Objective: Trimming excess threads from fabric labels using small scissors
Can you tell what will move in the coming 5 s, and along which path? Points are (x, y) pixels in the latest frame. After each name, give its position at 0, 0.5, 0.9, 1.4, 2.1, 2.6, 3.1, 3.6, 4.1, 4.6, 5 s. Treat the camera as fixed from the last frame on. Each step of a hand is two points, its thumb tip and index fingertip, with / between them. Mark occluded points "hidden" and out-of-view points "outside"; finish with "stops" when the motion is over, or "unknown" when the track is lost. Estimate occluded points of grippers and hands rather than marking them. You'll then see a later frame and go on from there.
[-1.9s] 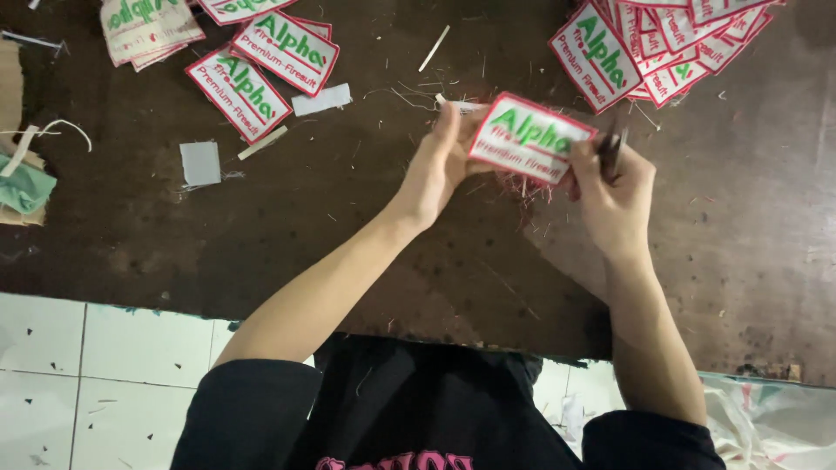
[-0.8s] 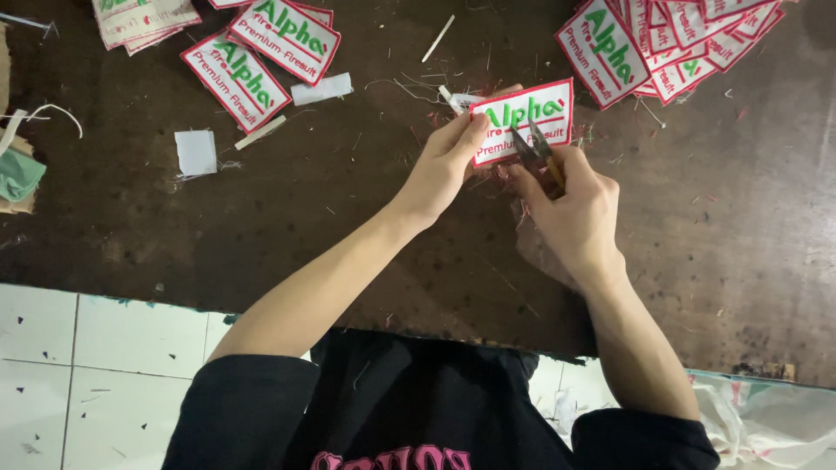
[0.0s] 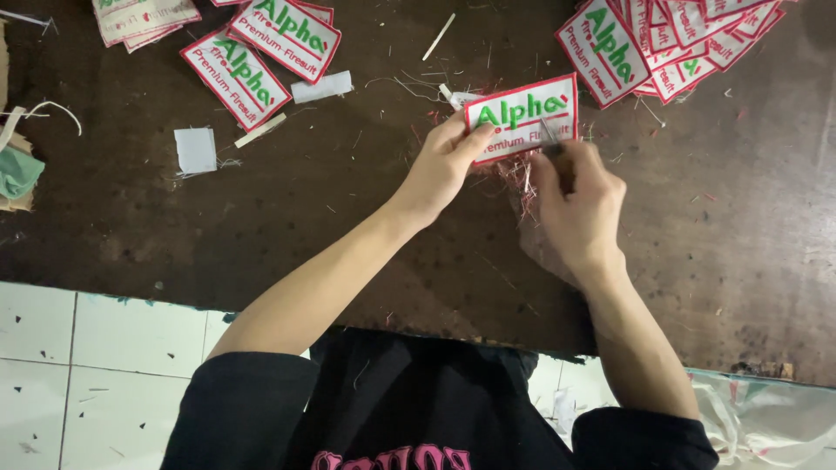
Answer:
small thread snips: (556, 154) (532, 171) (554, 167) (527, 157) (611, 151) (599, 153) (616, 151) (542, 154) (543, 158) (542, 156) (538, 154)
red-bordered Alpha fabric label: (521, 119) (540, 139) (546, 142) (553, 142) (517, 143) (521, 145) (536, 127) (529, 107) stops
left hand: (499, 125)/(511, 117) (510, 154)/(541, 124) (510, 155)/(545, 124) (508, 161)/(549, 138) (490, 111)/(522, 110) (495, 123)/(519, 126) (510, 135)/(524, 127) (508, 127)/(522, 128) (498, 120)/(515, 106) (508, 128)/(528, 117) (503, 147)/(513, 148)
right hand: (536, 154)/(552, 152) (511, 179)/(527, 179) (536, 168)/(542, 169) (515, 171)/(542, 151) (590, 135)/(591, 121) (579, 143)/(571, 147) (594, 140)/(612, 144) (519, 167)/(551, 161) (517, 169)/(550, 167) (516, 163)/(548, 165) (513, 168)/(544, 164)

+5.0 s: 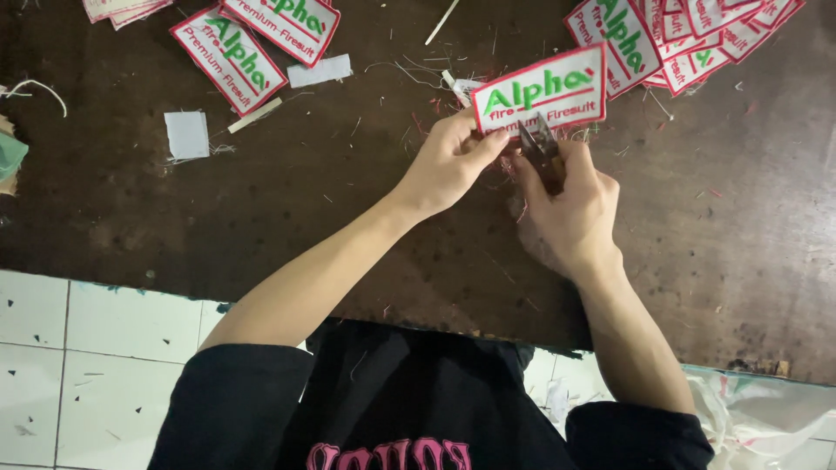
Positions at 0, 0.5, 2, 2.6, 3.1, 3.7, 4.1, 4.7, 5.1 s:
small thread snips: (543, 146) (542, 156) (615, 129) (614, 135) outside (626, 133) (621, 141) (590, 148) (614, 156)
red-bordered Alpha fabric label: (539, 93) (539, 95) (546, 107) (546, 117) outside outside stops
red-bordered Alpha fabric label: (283, 20) (283, 20) (283, 20) (283, 20) (283, 20) (281, 8) outside (537, 140) (530, 144)
left hand: (509, 138)/(518, 140) (519, 134)/(528, 122) (519, 155)/(530, 132) (519, 153)/(530, 132) (516, 136)/(524, 121) (347, 24)/outside outside (540, 185)/(527, 147) (495, 134)/(494, 130)
right hand: (517, 160)/(549, 157) (527, 162)/(541, 160) (562, 135)/(562, 161) (578, 133)/(586, 136) outside/(804, 41) (603, 131)/(640, 79) (599, 134)/(607, 98) (554, 146)/(556, 129) (578, 142)/(594, 119)

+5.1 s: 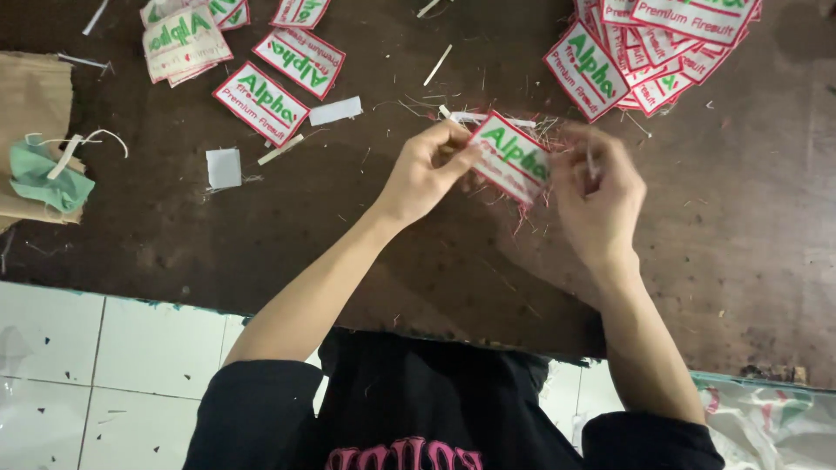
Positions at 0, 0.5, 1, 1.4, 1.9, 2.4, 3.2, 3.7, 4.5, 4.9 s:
small thread snips: (590, 166) (531, 166) (525, 169) (518, 179) (528, 162) (519, 164) (518, 167) (515, 168) (538, 166) (512, 169)
left hand: (483, 151)/(483, 149) (473, 148)/(493, 149) (479, 155)/(497, 159) (465, 145)/(485, 144) (480, 155)/(497, 145) (483, 166)/(491, 153) (470, 157)/(487, 148) (478, 159)/(492, 155) (479, 153)/(476, 144) (468, 151)/(479, 147)
right hand: (557, 155)/(569, 134) (513, 174)/(547, 138) (505, 177)/(538, 150) (503, 193)/(525, 159) (514, 171)/(543, 144) (508, 172)/(534, 146) (510, 174)/(533, 162) (505, 175)/(528, 160) (523, 173)/(550, 144) (502, 181)/(524, 161)

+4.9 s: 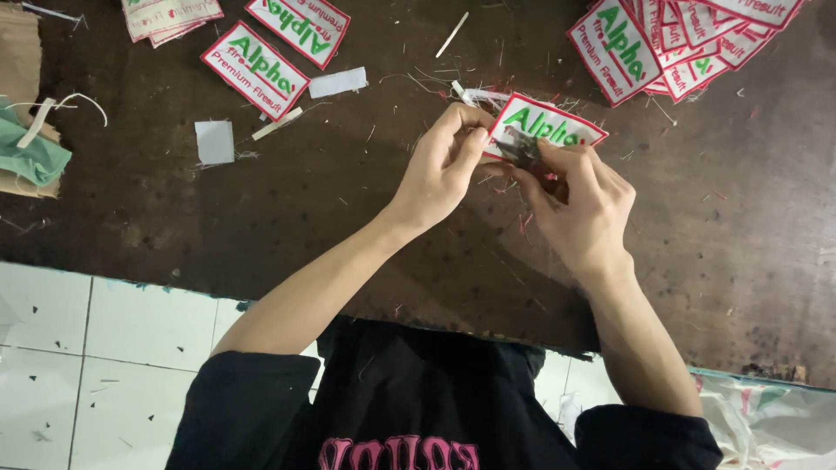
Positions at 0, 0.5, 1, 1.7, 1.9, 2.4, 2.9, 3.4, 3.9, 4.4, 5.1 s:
small thread snips: (529, 155) (523, 158) (520, 157) (616, 137) (655, 131) (633, 136) (545, 159) (536, 158) (537, 178) (530, 198) (547, 145)
red-bordered Alpha fabric label: (543, 134) (548, 138) (542, 135) (545, 138) (576, 123) (557, 162) (522, 106) (527, 113) (531, 114) (529, 115) (505, 103)
left hand: (483, 135)/(494, 131) (485, 148)/(497, 137) (486, 136)/(489, 128) (485, 130)/(480, 134) (475, 119)/(476, 120) (506, 152)/(533, 133) (466, 117)/(485, 122) (483, 128)/(504, 111) (485, 132)/(504, 123) (492, 137)/(505, 135) (473, 122)/(494, 112)
right hand: (517, 168)/(543, 148) (516, 168)/(536, 149) (511, 167)/(534, 154) (579, 135)/(600, 170) (614, 123)/(614, 148) (605, 139)/(628, 180) (527, 168)/(553, 154) (515, 168)/(547, 161) (506, 188)/(547, 143) (512, 180)/(520, 177) (535, 161)/(556, 146)

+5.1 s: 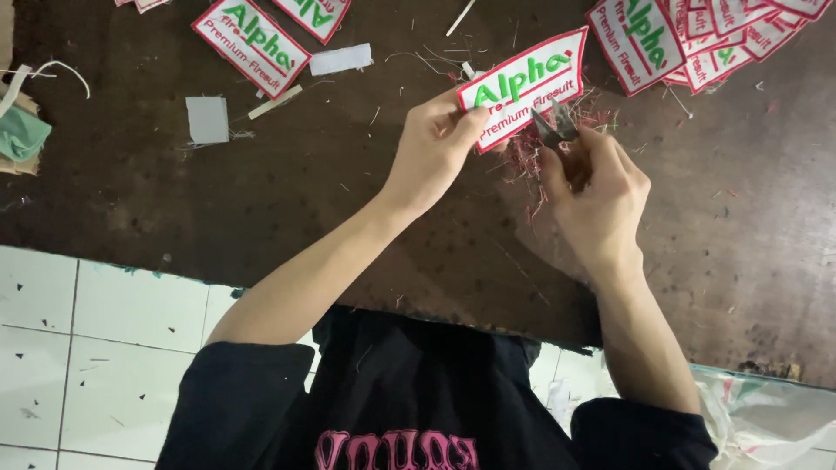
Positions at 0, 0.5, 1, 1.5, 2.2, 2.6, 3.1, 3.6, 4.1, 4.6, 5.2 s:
small thread snips: (562, 136) (555, 150) (551, 157) (555, 154) (546, 145) (549, 149) (547, 149) (582, 153) (605, 137) (572, 148) (562, 152)
red-bordered Alpha fabric label: (524, 90) (526, 110) (524, 102) (526, 102) (538, 101) (548, 104) (547, 102) (541, 112) (529, 131) (498, 104) (498, 104)
left hand: (489, 109)/(510, 99) (522, 132)/(528, 140) (517, 123)/(522, 130) (515, 120)/(510, 111) (496, 123)/(517, 136) (516, 133)/(533, 125) (514, 125)/(528, 112) (508, 131)/(512, 126) (545, 191)/(556, 145) (522, 125)/(528, 119) (510, 136)/(512, 120)
right hand: (549, 152)/(571, 137) (531, 159)/(559, 154) (532, 166)/(555, 164) (534, 166)/(559, 163) (524, 161)/(552, 154) (530, 163)/(556, 151) (533, 164)/(552, 157) (562, 154)/(578, 152) (561, 147)/(557, 178) (549, 143)/(590, 126) (535, 159)/(573, 130)

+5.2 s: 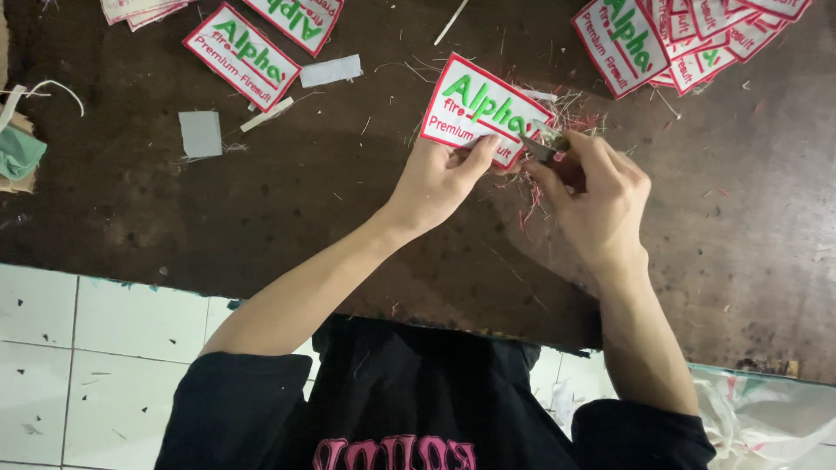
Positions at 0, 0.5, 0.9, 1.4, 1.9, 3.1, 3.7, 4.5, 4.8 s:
small thread snips: (551, 157) (557, 161) (555, 158) (557, 158) (554, 159) (552, 163) (531, 167) (616, 154) (557, 168)
red-bordered Alpha fabric label: (485, 112) (480, 119) (485, 109) (482, 107) (479, 104) (487, 110) (488, 107) (465, 93) (501, 130)
left hand: (498, 143)/(499, 127) (505, 148)/(510, 128) (505, 146)/(517, 139) (508, 147)/(513, 137) (506, 144)/(509, 134) (511, 149)/(513, 137) (503, 143)/(506, 143) (485, 125)/(490, 124) (521, 152)/(519, 152)
right hand: (525, 164)/(561, 135) (536, 168)/(553, 161) (534, 167)/(552, 155) (535, 165)/(560, 156) (532, 169)/(559, 157) (533, 173)/(554, 169) (517, 180)/(545, 171) (585, 152)/(562, 177) (523, 167)/(533, 184)

